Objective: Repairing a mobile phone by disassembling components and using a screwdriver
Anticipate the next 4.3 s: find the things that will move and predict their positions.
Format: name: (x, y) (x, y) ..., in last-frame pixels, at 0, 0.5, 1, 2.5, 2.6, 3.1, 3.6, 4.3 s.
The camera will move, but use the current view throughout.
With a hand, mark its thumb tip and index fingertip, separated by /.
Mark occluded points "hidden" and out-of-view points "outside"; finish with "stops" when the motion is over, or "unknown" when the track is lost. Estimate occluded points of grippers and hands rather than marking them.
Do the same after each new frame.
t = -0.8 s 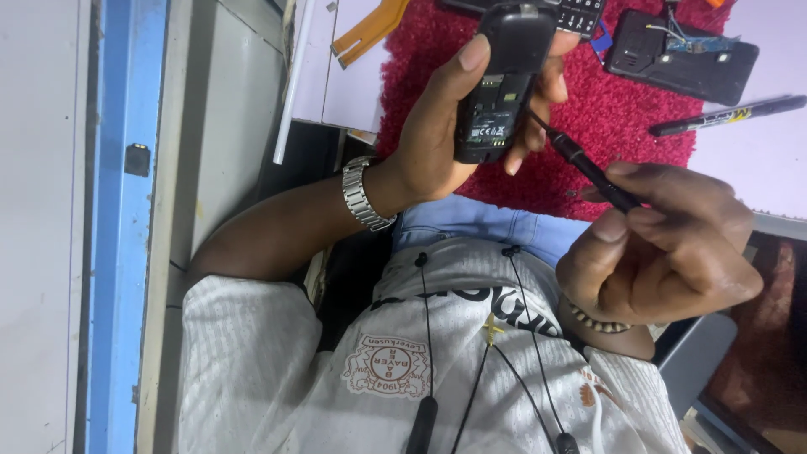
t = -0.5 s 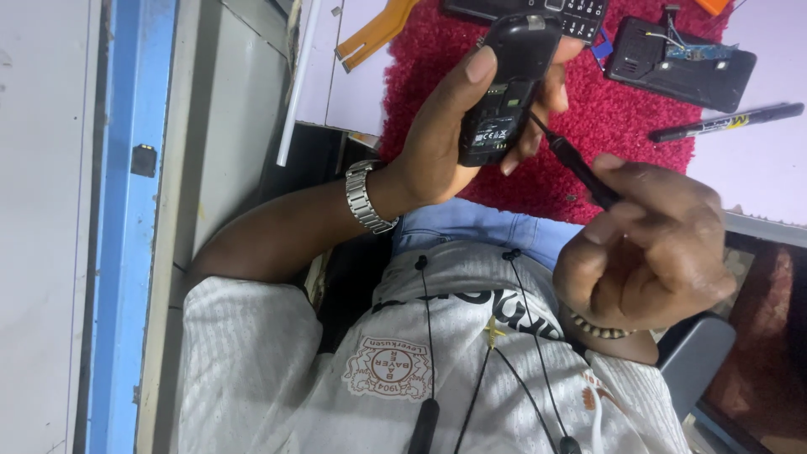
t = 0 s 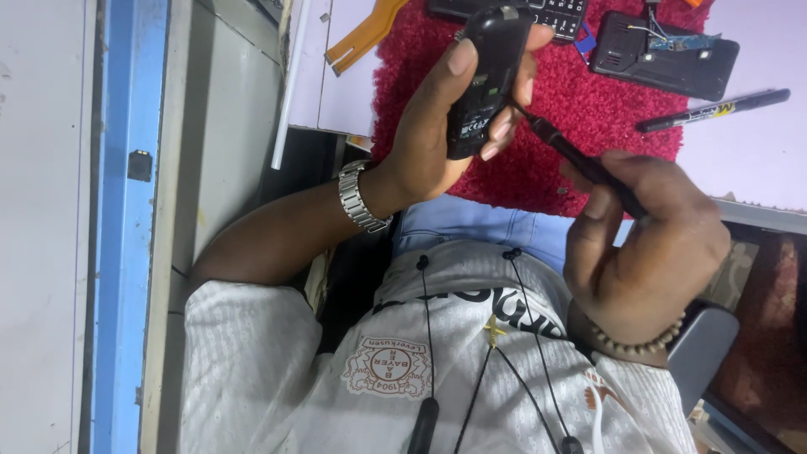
black precision screwdriver: (584, 163) (589, 156) (603, 144) (603, 145) (603, 145) (608, 147) (608, 148) (631, 124)
left hand: (466, 50)/(545, 36) (467, 39)/(545, 24) (469, 46)/(543, 31) (468, 43)/(542, 32) (468, 42)/(545, 33) (468, 43)/(544, 33) (469, 42)/(545, 35) (453, 38)/(554, 51)
right hand: (609, 188)/(609, 158) (592, 157)/(625, 129) (573, 184)/(652, 122) (618, 161)/(674, 128) (637, 164)/(670, 138) (641, 165)/(676, 144) (644, 167)/(679, 148) (690, 114)/(711, 112)

